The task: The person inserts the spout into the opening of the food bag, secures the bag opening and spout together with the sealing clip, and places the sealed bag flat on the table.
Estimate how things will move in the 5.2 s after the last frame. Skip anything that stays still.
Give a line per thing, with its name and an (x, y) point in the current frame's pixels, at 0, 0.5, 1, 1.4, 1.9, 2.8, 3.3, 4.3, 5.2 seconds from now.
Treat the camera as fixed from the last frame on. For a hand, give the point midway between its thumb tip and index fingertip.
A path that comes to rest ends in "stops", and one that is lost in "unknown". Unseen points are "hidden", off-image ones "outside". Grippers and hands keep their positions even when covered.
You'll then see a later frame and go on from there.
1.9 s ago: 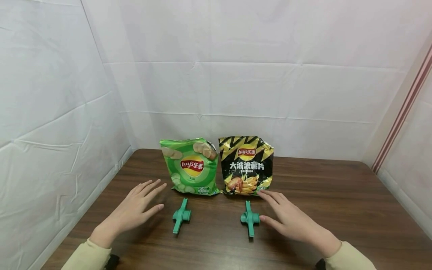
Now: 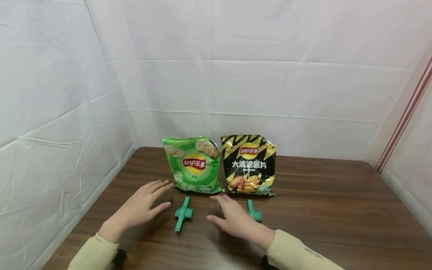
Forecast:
teal hinged sealing clip: (182, 213) (182, 213) (182, 213) (182, 213) (182, 214) (183, 214) (183, 212) (193, 207) (195, 204)
teal capped spout: (188, 213) (188, 213) (188, 213) (188, 213) (188, 214) (188, 213) (187, 209) (196, 201) (198, 197)
left hand: (170, 191) (172, 190) (172, 189) (171, 189) (171, 189) (170, 189) (170, 188) (175, 189) (183, 194)
right hand: (204, 203) (193, 204) (188, 207) (187, 210) (188, 212) (188, 211) (186, 206) (193, 197) (194, 193)

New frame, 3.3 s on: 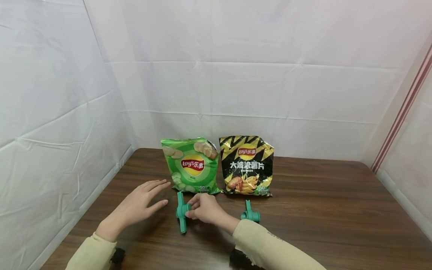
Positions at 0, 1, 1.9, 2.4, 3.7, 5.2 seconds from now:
teal hinged sealing clip: (181, 213) (191, 208) stops
teal capped spout: (186, 210) (194, 202) stops
left hand: (168, 189) (173, 190) (182, 195) (178, 197) (177, 197) (171, 197)
right hand: (185, 207) (191, 198) (192, 194) (190, 195) (189, 193) (188, 196)

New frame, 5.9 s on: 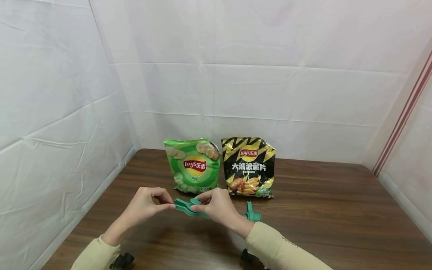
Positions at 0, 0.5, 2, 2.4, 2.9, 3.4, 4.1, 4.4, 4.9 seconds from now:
teal hinged sealing clip: (191, 209) (190, 211) (193, 219) stops
teal capped spout: (195, 202) (192, 206) (198, 202) (200, 202) (203, 200) (204, 199) (207, 197) (208, 197) (210, 194)
left hand: (172, 202) (171, 206) (169, 212) (167, 214) (167, 217) (167, 211) (165, 169) (163, 157) (167, 143)
right hand: (189, 200) (188, 203) (195, 199) (197, 198) (199, 197) (200, 195) (204, 193) (205, 192) (207, 190)

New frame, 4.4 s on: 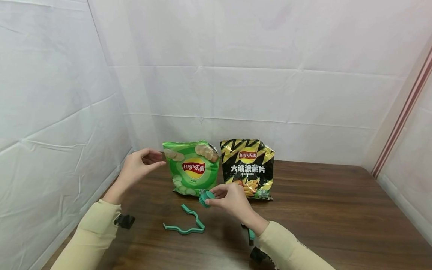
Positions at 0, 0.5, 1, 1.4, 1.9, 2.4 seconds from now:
teal capped spout: (207, 199) (208, 197) (210, 194) (212, 190) (216, 181) (220, 169)
left hand: (162, 159) (166, 145) (170, 146) stops
right hand: (204, 194) (206, 192) (208, 190) (209, 186) (212, 178) (217, 166)

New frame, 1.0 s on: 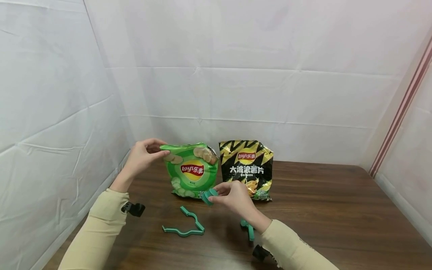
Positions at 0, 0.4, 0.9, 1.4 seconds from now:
teal capped spout: (209, 196) (212, 192) (215, 183) (219, 171)
right hand: (207, 192) (208, 188) (211, 180) (216, 168)

